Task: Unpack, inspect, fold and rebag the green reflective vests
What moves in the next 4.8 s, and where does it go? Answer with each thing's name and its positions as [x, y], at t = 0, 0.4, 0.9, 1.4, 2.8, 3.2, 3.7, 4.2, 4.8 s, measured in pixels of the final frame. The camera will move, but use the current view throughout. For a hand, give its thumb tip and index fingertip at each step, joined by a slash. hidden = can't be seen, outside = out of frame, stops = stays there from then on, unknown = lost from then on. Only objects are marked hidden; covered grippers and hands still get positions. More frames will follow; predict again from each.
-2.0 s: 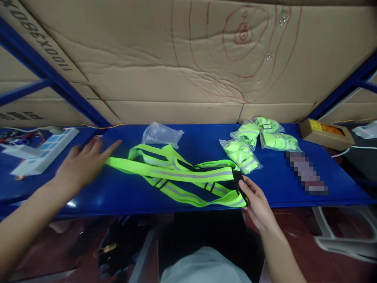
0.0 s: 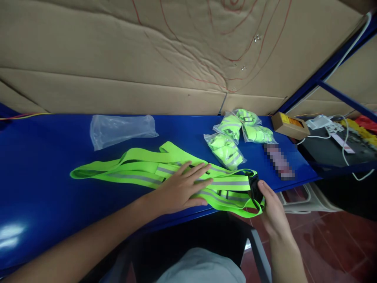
neon green reflective strap vest with black buckle: [177, 178] [176, 178] [172, 178] [172, 179] [174, 179] [176, 178] [169, 178] [164, 180] [156, 180]
left hand: [206, 204]/[214, 182] [210, 209]/[214, 184] [216, 172]/[229, 166] [200, 165]/[206, 160] [210, 216]/[220, 179] [208, 209]/[212, 174] [206, 206]/[208, 171] [204, 199]/[206, 173] [202, 193]/[196, 178]
right hand: [258, 181]/[255, 181] [256, 185]/[254, 188] [254, 184]/[254, 191] [250, 182]/[247, 185] [243, 180]/[241, 178] [235, 213]/[237, 183] [234, 188]/[245, 178] [236, 181]/[241, 172] [237, 177]/[235, 158]

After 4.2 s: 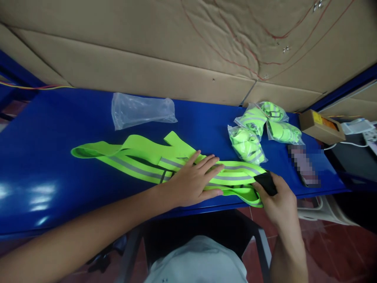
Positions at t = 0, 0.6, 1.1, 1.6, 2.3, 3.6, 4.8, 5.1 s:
neon green reflective strap vest with black buckle: [180, 168] [172, 167] [166, 163] [171, 173] [201, 180] [221, 155] [202, 169] [191, 169]
left hand: [222, 194]/[224, 168] [220, 188]/[212, 171] [212, 173]/[206, 156] [247, 210]/[243, 161] [258, 186]/[254, 158] [237, 192]/[229, 166] [229, 183]/[226, 166] [226, 181]/[230, 165]
right hand: [255, 180]/[260, 172] [257, 176]/[257, 156] [246, 174]/[253, 162] [246, 174]/[253, 171] [280, 183]/[276, 178] [273, 196]/[267, 188] [272, 174]/[277, 170] [257, 177]/[260, 165]

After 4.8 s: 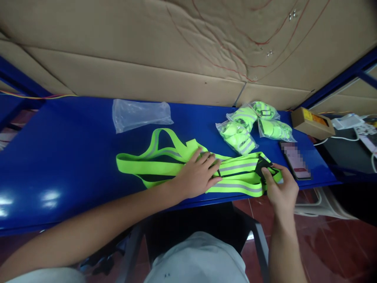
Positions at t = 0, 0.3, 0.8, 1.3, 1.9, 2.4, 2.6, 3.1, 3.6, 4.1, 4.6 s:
neon green reflective strap vest with black buckle: [197, 167] [187, 167] [185, 167] [186, 173] [180, 173] [186, 171] [193, 169] [208, 171] [217, 172] [214, 175] [209, 174]
left hand: [222, 178]/[220, 163] [219, 177]/[223, 161] [212, 176]/[218, 165] [222, 184]/[222, 167] [219, 182]/[215, 162] [222, 185]/[218, 159] [223, 183]/[216, 152] [218, 171]/[213, 161] [225, 188]/[223, 163] [222, 186]/[221, 170] [201, 168]/[213, 162]
right hand: [263, 168]/[268, 165] [248, 172]/[251, 161] [236, 175]/[247, 166] [242, 171]/[247, 157] [228, 172]/[237, 157] [229, 175]/[237, 166] [232, 172]/[237, 160] [241, 166]/[244, 158] [247, 160]/[250, 148] [238, 166]/[235, 152] [236, 176]/[247, 156]

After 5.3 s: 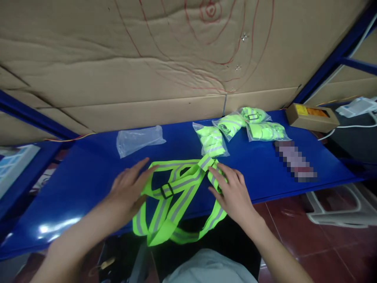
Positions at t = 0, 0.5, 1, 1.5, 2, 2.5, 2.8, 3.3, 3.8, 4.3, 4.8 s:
neon green reflective strap vest with black buckle: [180, 197] [198, 222] [174, 225] [131, 169] [164, 149] [159, 146] [161, 151] [150, 137] [117, 130] [142, 142] [163, 139]
left hand: [145, 188]/[158, 168] [198, 213]/[218, 196] [179, 196]/[185, 187] unknown
right hand: [214, 186]/[209, 170] [229, 189]/[218, 192] [214, 182]/[208, 158] unknown

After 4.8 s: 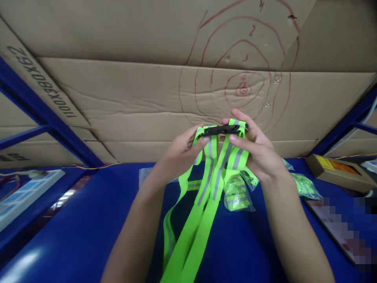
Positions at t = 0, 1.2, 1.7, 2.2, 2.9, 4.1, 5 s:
neon green reflective strap vest with black buckle: [203, 197] [232, 160] [232, 151] [240, 168] [254, 182] [193, 227] [184, 229]
left hand: [210, 138]/[214, 126] [248, 173]/[245, 170] [222, 173]/[223, 165] unknown
right hand: [226, 137]/[230, 111] [267, 120]/[260, 101] [282, 120]/[269, 96] [275, 130]/[265, 104] [296, 120]/[289, 104] [274, 236]/[265, 227] [275, 246]/[271, 225]

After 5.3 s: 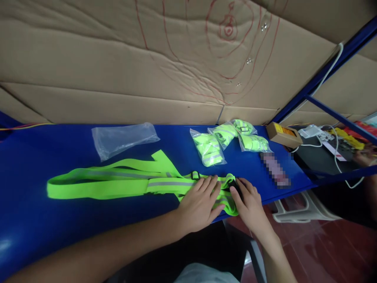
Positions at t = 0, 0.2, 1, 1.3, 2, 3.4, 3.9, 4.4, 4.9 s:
neon green reflective strap vest with black buckle: [154, 184] [152, 184] [163, 179] [158, 187] [153, 187] [161, 185] stops
left hand: [225, 206]/[222, 184] [222, 206]/[220, 184] [214, 198]/[216, 180] [216, 200]/[215, 188] [216, 199]/[213, 189] [214, 194]/[214, 180] [211, 193]/[214, 181] stops
right hand: [233, 188]/[235, 179] [224, 187]/[232, 179] [235, 181]/[241, 174] [231, 182]/[228, 175] [220, 189]/[228, 178] [235, 182]/[233, 174] [228, 181]/[235, 175] [237, 177]/[237, 171] [229, 200]/[229, 181]

